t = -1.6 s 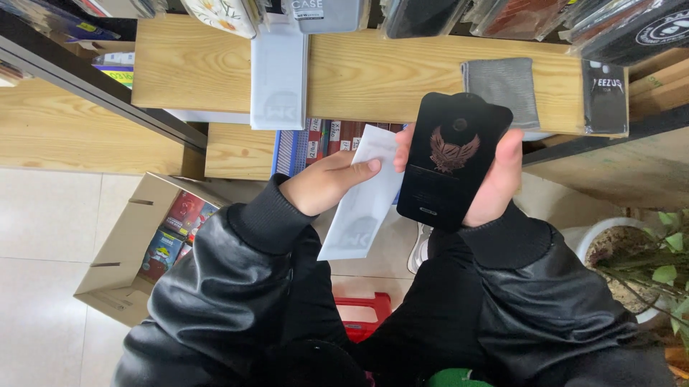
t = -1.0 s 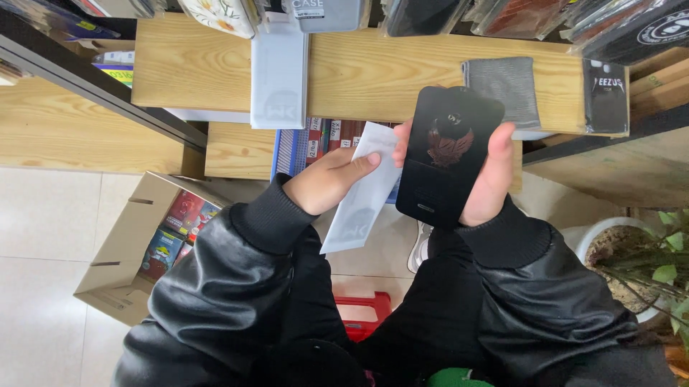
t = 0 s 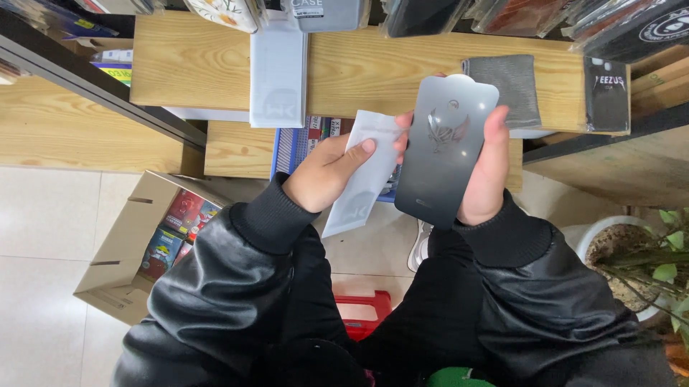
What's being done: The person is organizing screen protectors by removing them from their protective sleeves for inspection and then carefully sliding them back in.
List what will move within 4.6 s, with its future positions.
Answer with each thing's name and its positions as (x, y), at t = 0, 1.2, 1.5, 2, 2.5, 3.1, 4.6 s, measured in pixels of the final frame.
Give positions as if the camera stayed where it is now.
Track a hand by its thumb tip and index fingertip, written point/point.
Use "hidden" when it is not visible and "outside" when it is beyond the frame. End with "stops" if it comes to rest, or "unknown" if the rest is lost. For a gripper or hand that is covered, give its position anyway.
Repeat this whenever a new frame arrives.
black screen protector with eagle print: (445, 149) (445, 151) (436, 154) (459, 147) (474, 125) (463, 117) (431, 135)
white protective sleeve: (363, 175) (357, 163) (369, 151) (363, 181) (371, 161) (371, 155) (376, 167)
left hand: (371, 141)/(388, 156) (365, 131)/(368, 131) (373, 145)/(361, 148) (376, 146)/(379, 139) (376, 148)/(381, 150) (374, 148)/(379, 145) (392, 162)/(391, 153)
right hand: (505, 109)/(431, 81) (491, 139)/(434, 91) (474, 148)/(430, 91) (512, 141)/(471, 70) (563, 98)/(527, 59) (536, 87)/(510, 81) (473, 102)/(494, 91)

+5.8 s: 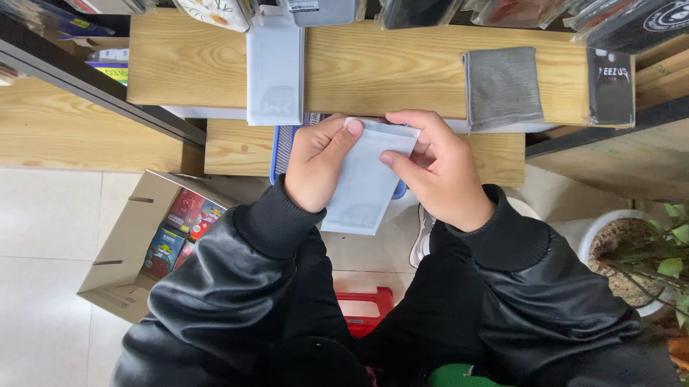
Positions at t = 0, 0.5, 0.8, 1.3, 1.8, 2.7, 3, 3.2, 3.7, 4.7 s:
white protective sleeve: (368, 177) (368, 179) (374, 173) (372, 174) (371, 171) (365, 147) (386, 174) (383, 173) (369, 196) (360, 106)
left hand: (357, 121)/(367, 150) (361, 122)/(382, 134) (393, 151)/(391, 139) (395, 153)/(392, 139) (386, 145)/(381, 134) (343, 111)/(350, 120) (384, 140)/(378, 160) (382, 148)/(371, 166) (381, 145)/(375, 171) (359, 114)/(351, 102)
right hand: (386, 155)/(388, 117) (386, 155)/(389, 133) (397, 150)/(401, 126) (387, 148)/(390, 127) (391, 150)/(411, 98) (355, 196)/(341, 170) (404, 135)/(398, 149) (417, 125)/(411, 147) (404, 140)/(403, 162) (356, 147)/(357, 155)

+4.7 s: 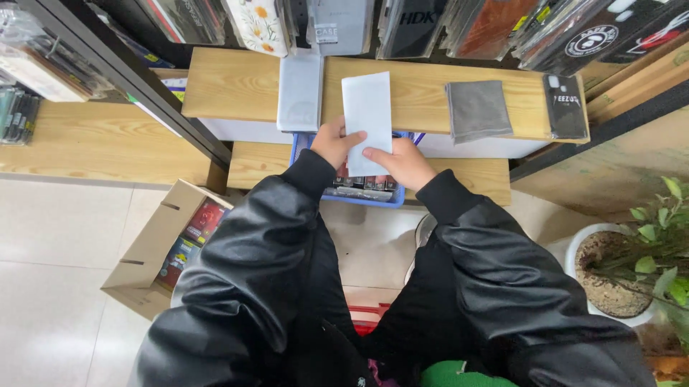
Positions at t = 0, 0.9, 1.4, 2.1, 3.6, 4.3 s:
white protective sleeve: (367, 123) (301, 94) hidden hidden hidden hidden
stack of white sleeved screen protectors: (300, 91) (300, 91) (304, 86) (297, 82) (397, 89) (399, 91)
left hand: (366, 131)/(360, 123) (289, 101)/(279, 75) (322, 114)/(300, 78) (312, 111)/(286, 74) (378, 116)/(361, 77) (386, 116)/(384, 94)
right hand: (363, 152)/(364, 161) (379, 189)/(376, 183) (387, 190)/(385, 184) (385, 192)/(382, 183) (390, 112)/(396, 95) (397, 128)/(394, 108)

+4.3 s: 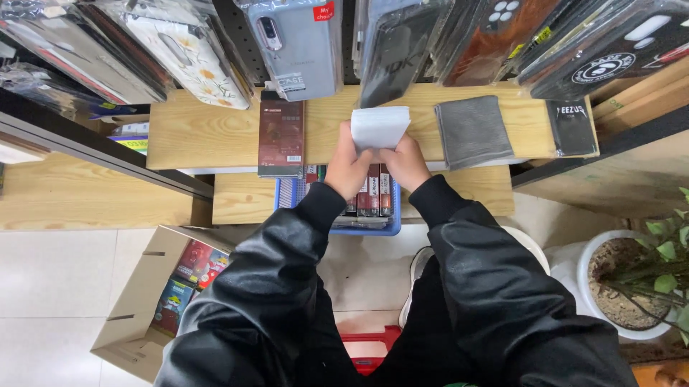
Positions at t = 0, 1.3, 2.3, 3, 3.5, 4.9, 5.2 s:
stack of white sleeved screen protectors: (379, 129) (351, 201) (359, 196) (360, 193) (360, 189) (360, 181) (360, 178)
left hand: (368, 148)/(364, 124) (330, 219)/(379, 181) (344, 203)/(357, 168) (339, 197)/(350, 162) (343, 200)/(346, 161) (322, 184)/(334, 153) (324, 180)/(332, 153)
right hand: (381, 155)/(376, 133) (350, 244)/(346, 250) (361, 230)/(361, 255) (362, 225)/(358, 247) (366, 220)/(359, 239) (373, 210)/(362, 228) (376, 209)/(364, 227)

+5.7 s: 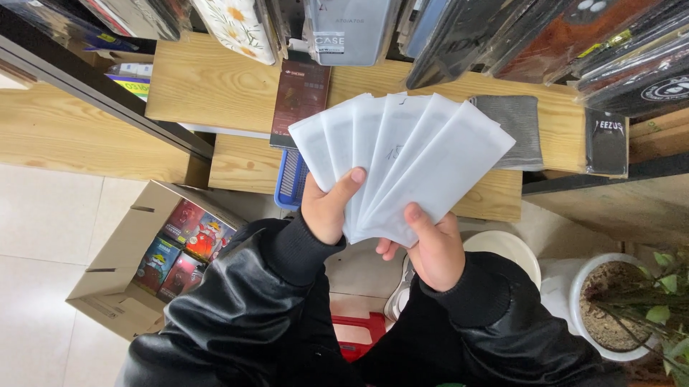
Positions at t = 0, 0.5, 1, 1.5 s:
left hand: (368, 165)/(364, 140) (344, 157)/(361, 131) (340, 159)/(359, 129) (335, 161)/(357, 133)
right hand: (408, 201)/(387, 217) (412, 201)/(390, 214) (416, 198)/(394, 211) (425, 200)/(397, 194)

